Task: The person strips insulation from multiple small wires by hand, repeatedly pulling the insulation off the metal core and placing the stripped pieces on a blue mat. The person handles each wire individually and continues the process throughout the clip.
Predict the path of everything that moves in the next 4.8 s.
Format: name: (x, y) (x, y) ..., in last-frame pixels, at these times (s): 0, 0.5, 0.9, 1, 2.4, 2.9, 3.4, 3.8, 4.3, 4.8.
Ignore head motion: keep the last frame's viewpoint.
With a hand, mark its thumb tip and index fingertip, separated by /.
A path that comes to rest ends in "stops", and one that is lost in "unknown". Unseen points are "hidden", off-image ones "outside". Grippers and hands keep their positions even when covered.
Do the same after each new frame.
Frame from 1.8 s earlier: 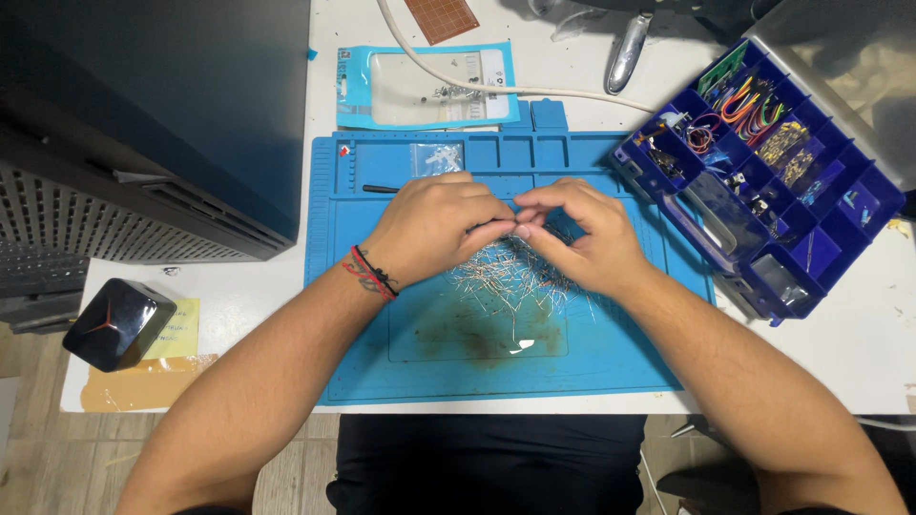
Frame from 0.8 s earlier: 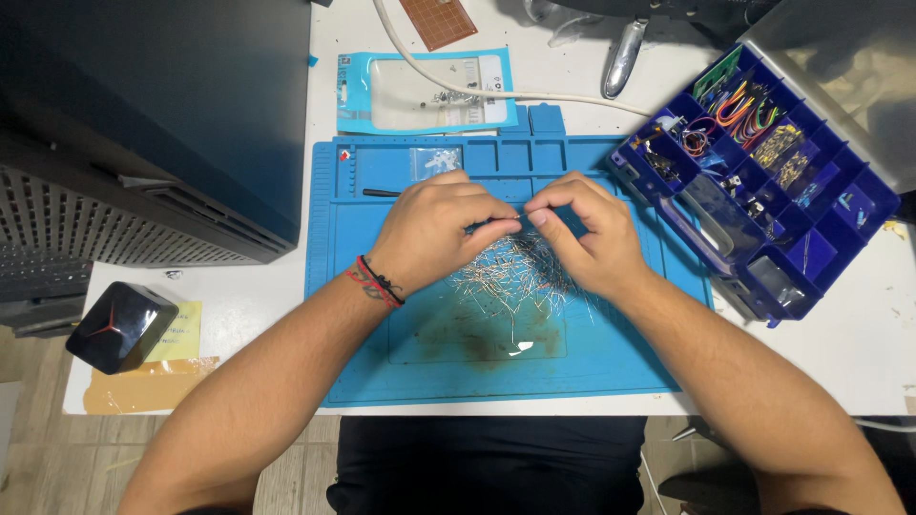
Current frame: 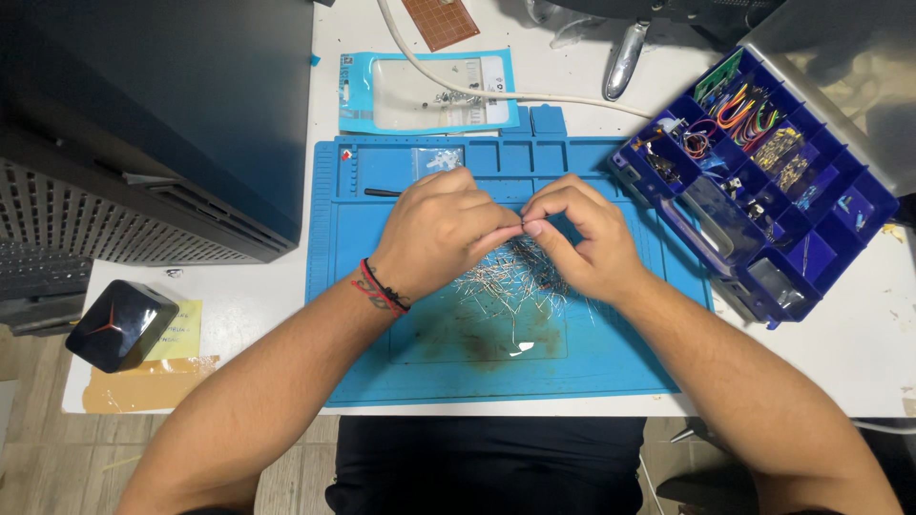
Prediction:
short thin silver wire: hidden hidden hidden hidden hidden (518, 229) (528, 226) (535, 237) (548, 236) (542, 233)
left hand: (518, 226)/(515, 221) (525, 232)/(516, 213) (521, 223)/(507, 214) (518, 219)/(505, 213) (509, 230)/(507, 221) (507, 231)/(509, 231) (522, 227)/(519, 234) (522, 233)/(535, 234) stops
right hand: (528, 220)/(527, 222) (661, 155)/(695, 149) (843, 152)/(858, 119) (827, 155)/(845, 127) (515, 234)/(518, 235) (518, 233)/(519, 230) (530, 228)/(533, 223) (534, 233)/(536, 233) stops

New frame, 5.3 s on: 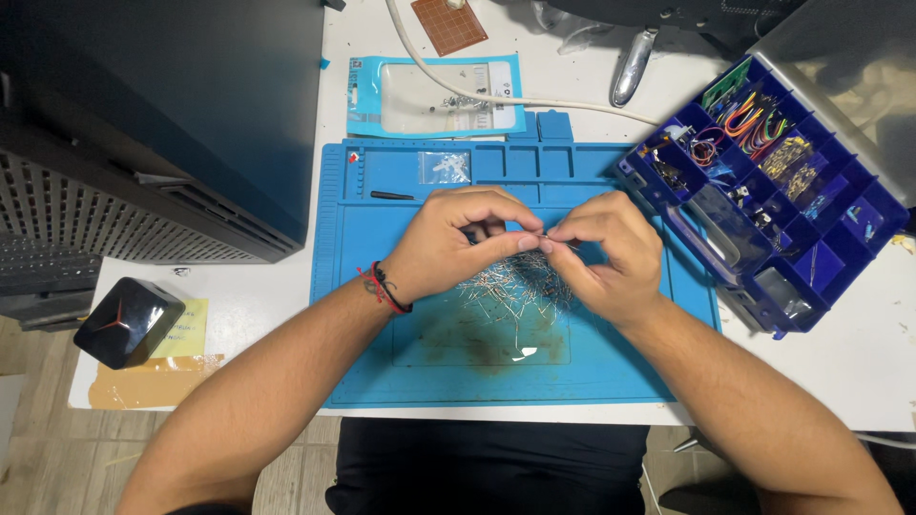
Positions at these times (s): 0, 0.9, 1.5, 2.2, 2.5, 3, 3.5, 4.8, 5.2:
short thin silver wire: (545, 237) (546, 239) (548, 242) (547, 235) (545, 239) (594, 202) (816, 182) hidden hidden
left hand: (532, 239)/(541, 227) (533, 239)/(539, 232) (532, 245)/(539, 235) (533, 240)/(537, 228) (535, 242)/(537, 232) (527, 234)/(531, 194) (509, 193)/(520, 203) (446, 157)/(483, 193) (365, 136)/(450, 170)
right hand: (539, 234)/(548, 231) (541, 238)/(545, 235) (543, 238)/(552, 241) (550, 231)/(552, 231) (543, 241)/(546, 237) (616, 193)/(617, 196) (852, 179)/(851, 168) (556, 491)/(498, 338) (477, 278)/(481, 242)

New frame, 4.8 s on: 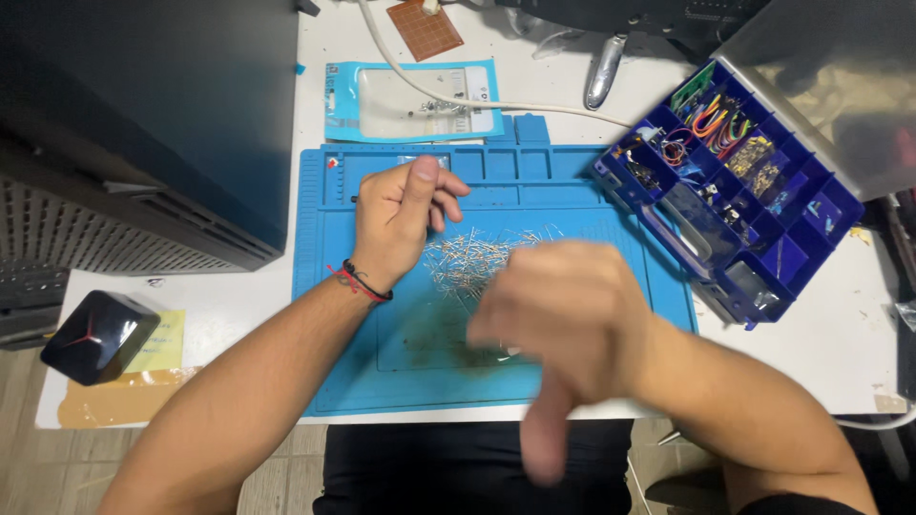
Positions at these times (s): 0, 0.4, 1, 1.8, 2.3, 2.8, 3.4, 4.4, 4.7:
short thin silver wire: hidden hidden (453, 257) (496, 204) (501, 203) (509, 205) (504, 219) (501, 207) (501, 206)
left hand: (427, 161)/(464, 195) (344, 141)/(431, 173) (347, 139)/(433, 175) (496, 230)/(501, 202) (491, 226)/(502, 195) (497, 216)/(506, 208) (498, 231)/(503, 227) (489, 214)/(504, 209) (493, 216)/(500, 210)
right hand: (544, 483)/(483, 337) (461, 280)/(464, 244) (456, 255)/(462, 253) (497, 205)/(496, 198) (511, 197)/(513, 190) (516, 199)/(516, 195) (512, 211)/(504, 214) (506, 206)/(504, 202) (506, 203)/(505, 199)

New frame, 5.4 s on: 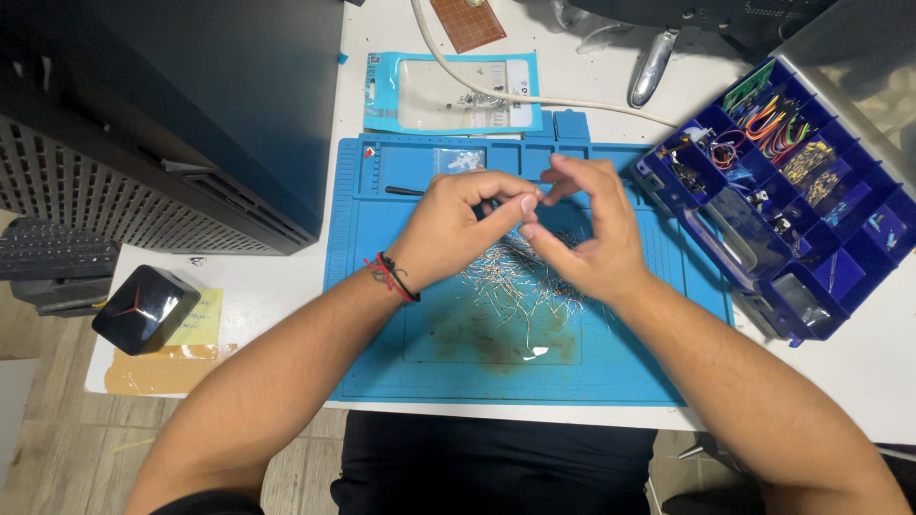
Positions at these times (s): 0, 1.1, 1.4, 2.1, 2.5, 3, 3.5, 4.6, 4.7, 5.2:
left hand: (527, 201)/(543, 198) (529, 198)/(544, 199) (509, 177)/(525, 188) (516, 175)/(525, 190) (518, 178)/(526, 192) (514, 254)/(511, 243) (513, 253)/(507, 250) (540, 255)/(544, 257) (542, 253)/(547, 252) (541, 219)/(552, 212)
right hand: (524, 222)/(555, 155) (517, 234)/(548, 168) (620, 188)/(702, 99) (798, 181)/(844, 132) (830, 148)/(901, 94) (557, 265)/(563, 244) (542, 257)/(550, 252) (562, 245)/(561, 246) (562, 242)/(558, 233) (526, 244)/(561, 172)

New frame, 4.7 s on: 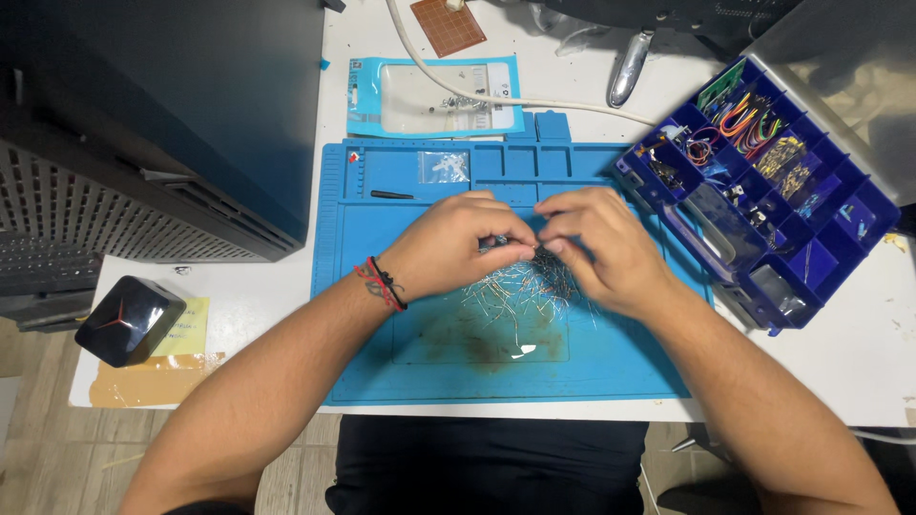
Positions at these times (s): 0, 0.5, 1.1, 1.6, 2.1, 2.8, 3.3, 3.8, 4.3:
short thin silver wire: (540, 245) hidden hidden hidden (539, 220) (530, 220) (531, 219) hidden hidden
left hand: (526, 251)/(531, 251) (523, 218)/(534, 211) (525, 224)/(537, 213) (524, 213)/(533, 209) (532, 227)/(532, 220) (521, 223)/(523, 225) (521, 222)/(523, 224) (528, 228)/(528, 218) (528, 223)/(524, 219)
right hand: (545, 240)/(541, 231) (510, 243)/(541, 171) (511, 243)/(534, 180) (528, 227)/(536, 182) (551, 213)/(547, 213) (536, 219)/(537, 217) (537, 219)/(536, 215) (557, 205)/(563, 206) (856, 133)/(878, 100)

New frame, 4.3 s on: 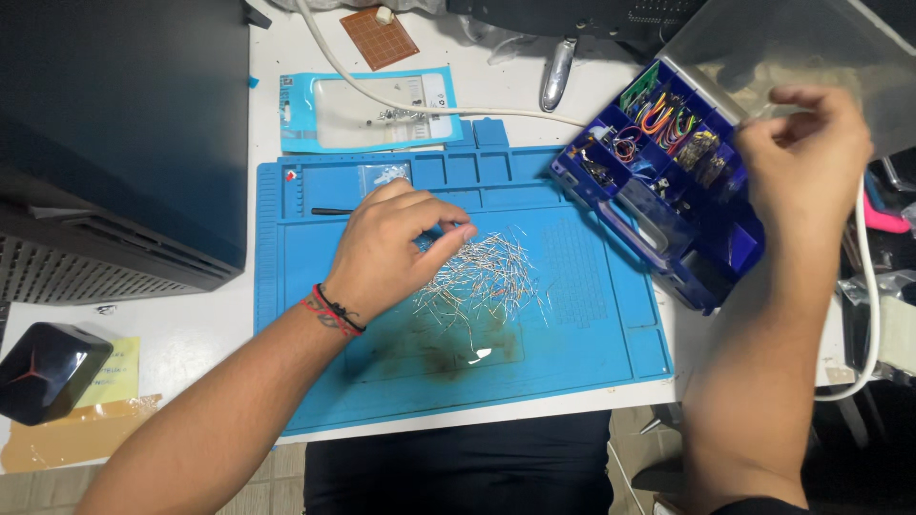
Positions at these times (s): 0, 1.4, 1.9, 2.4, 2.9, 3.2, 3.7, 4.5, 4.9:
short thin silver wire: hidden hidden hidden (424, 252) (455, 217) (452, 220) (451, 217) (455, 219) (463, 212)
left hand: (469, 232)/(465, 228) (432, 201)/(414, 217) (409, 196)/(393, 207) (407, 252)/(410, 248) (446, 222)/(452, 217) (444, 224)/(441, 231) (443, 219)/(435, 229) (445, 216)/(448, 214) (449, 216)/(451, 209)
right hand: (758, 128)/(772, 98) (437, 355)/(451, 306) (422, 271)/(421, 255) (434, 250)/(430, 251) (466, 212)/(459, 204) (463, 214)/(459, 211) (460, 213)/(455, 211) (460, 218)/(462, 215) (477, 206)/(476, 205)

